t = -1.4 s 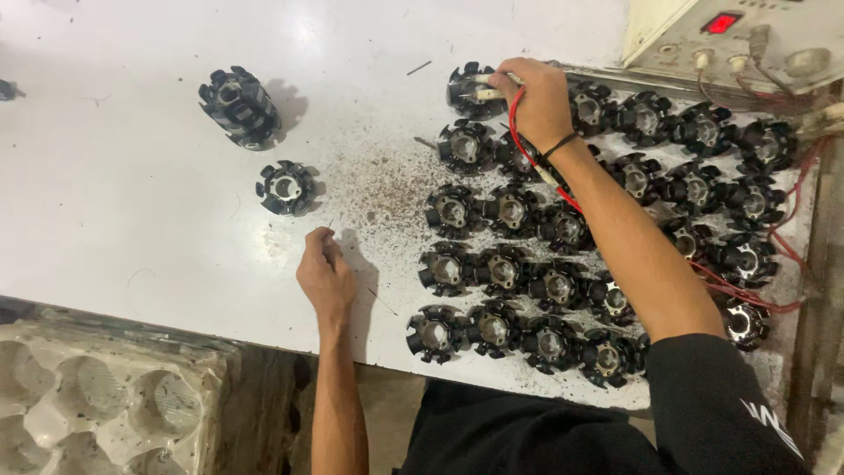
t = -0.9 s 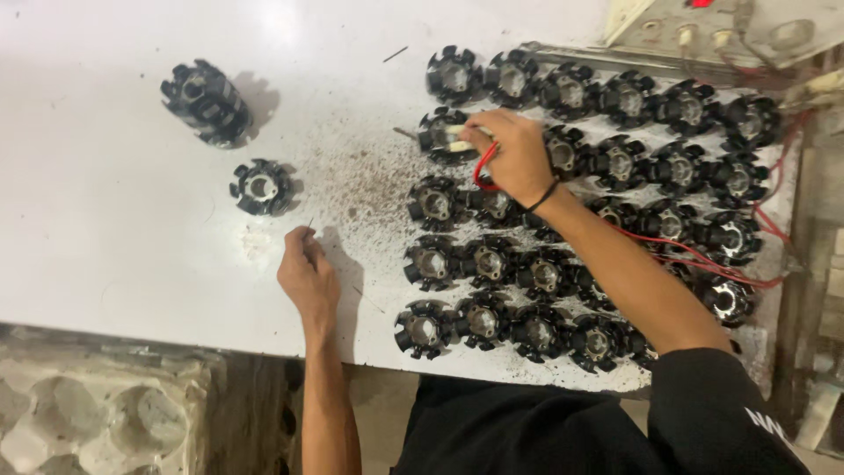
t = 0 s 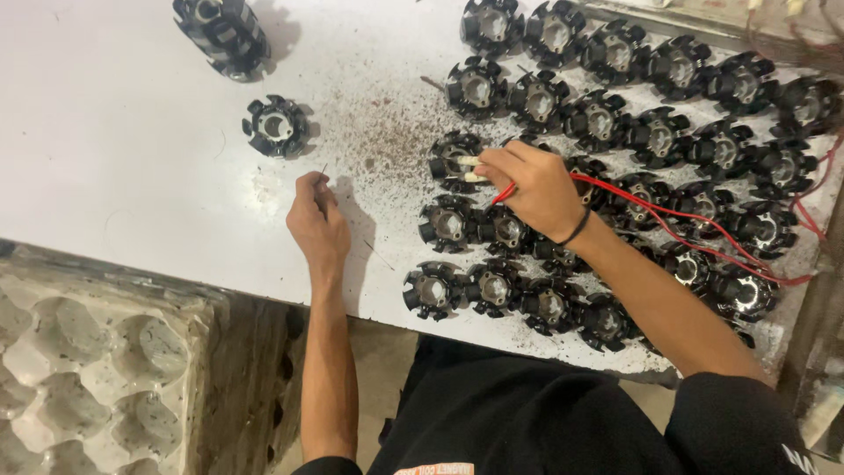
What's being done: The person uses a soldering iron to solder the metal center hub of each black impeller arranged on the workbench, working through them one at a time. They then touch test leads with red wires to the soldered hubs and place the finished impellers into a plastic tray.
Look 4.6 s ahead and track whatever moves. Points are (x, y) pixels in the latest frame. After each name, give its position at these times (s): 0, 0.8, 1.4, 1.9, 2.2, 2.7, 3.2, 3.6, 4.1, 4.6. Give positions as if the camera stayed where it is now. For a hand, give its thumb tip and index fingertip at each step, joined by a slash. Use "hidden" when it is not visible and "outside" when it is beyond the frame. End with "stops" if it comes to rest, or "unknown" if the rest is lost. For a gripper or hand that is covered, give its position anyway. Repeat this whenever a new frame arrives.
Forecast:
test leads with red wires: (485, 172) (475, 282) (460, 306) outside outside hidden hidden hidden hidden hidden
thin solder wire: hidden hidden hidden hidden hidden hidden (318, 235) (323, 219) (301, 233) (301, 233)
black impeller with metal hub: (491, 24) (491, 24) (491, 24) (491, 24) (491, 24) (491, 24) (491, 24) (483, 9) (472, 64) (453, 92)
black impeller with metal hub: (475, 87) (475, 87) (475, 87) (475, 87) (475, 87) (475, 87) (475, 87) (475, 87) (467, 86) (448, 110)
black impeller with metal hub: (456, 160) (456, 160) (456, 160) (456, 160) (456, 160) (456, 160) (456, 160) (456, 160) (456, 160) (450, 123)
black impeller with metal hub: (276, 125) (276, 125) (276, 125) (276, 125) (276, 125) (276, 125) (276, 125) (276, 125) (276, 125) (254, 102)
left hand: (321, 185)/(324, 177) (319, 187)/(322, 180) (320, 188)/(322, 181) (305, 188)/(309, 181) (313, 193)/(323, 178) (390, 290)/(390, 270) (315, 271)/(312, 265) (313, 271)/(317, 264) (324, 272)/(266, 281) (295, 90)/(254, 80)
right hand: (478, 177)/(484, 168) (472, 285)/(473, 268) (453, 310)/(450, 296) outside unknown

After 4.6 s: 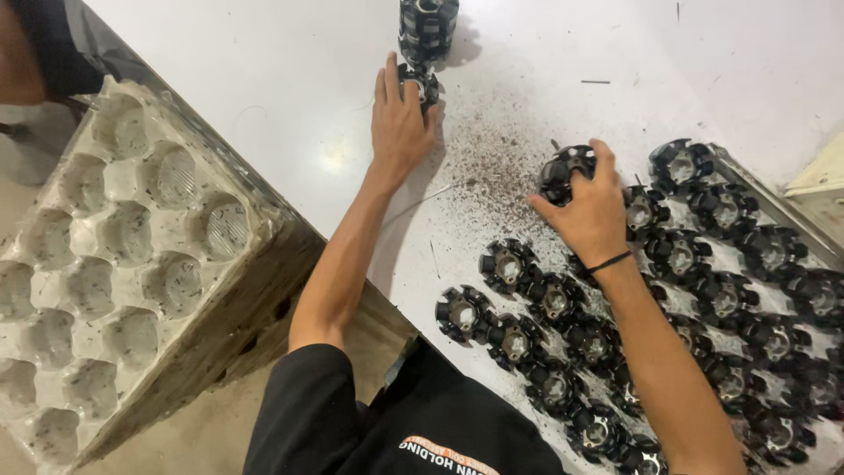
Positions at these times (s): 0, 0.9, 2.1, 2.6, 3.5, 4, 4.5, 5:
clear plastic tray: (112, 264) (112, 264) (112, 264) (337, 199) (345, 193) stops
black impeller with metal hub: (574, 166) (603, 135) (604, 136) (641, 111) (486, 49) stops
black impeller with metal hub: (563, 178) (587, 149) (590, 151) (617, 132) (518, 113) (590, 67) stops
black impeller with metal hub: (554, 189) (574, 162) (576, 165) (594, 150) (562, 180) stops
black impeller with metal hub: (508, 267) (508, 267) (508, 267) (519, 255) (542, 232) (428, 91) (494, 54) (490, 53)
black impeller with metal hub: (417, 87) (398, 47) stops
black impeller with metal hub: (681, 166) (681, 166) (681, 166) (681, 166) (681, 166) (676, 161) (670, 187) (539, 117)
black impeller with metal hub: (641, 211) (641, 211) (641, 211) (641, 211) (641, 211) (641, 211) (657, 211) (557, 182)
left hand: (445, 94)/(419, 70) (455, 127)/(436, 85) (95, 277)/(86, 262) (551, 246)/(559, 231) (537, 221)/(532, 220) (455, 121)/(418, 101) (531, 77)/(490, 50) (453, 344)/(466, 303)
right hand: (530, 203)/(569, 183) (549, 178)/(600, 157) (557, 184)/(600, 164) (574, 171)/(623, 123) (526, 86)/(520, 65) (641, 177)/(669, 179) (626, 221)/(661, 212) (517, 157)/(539, 135)

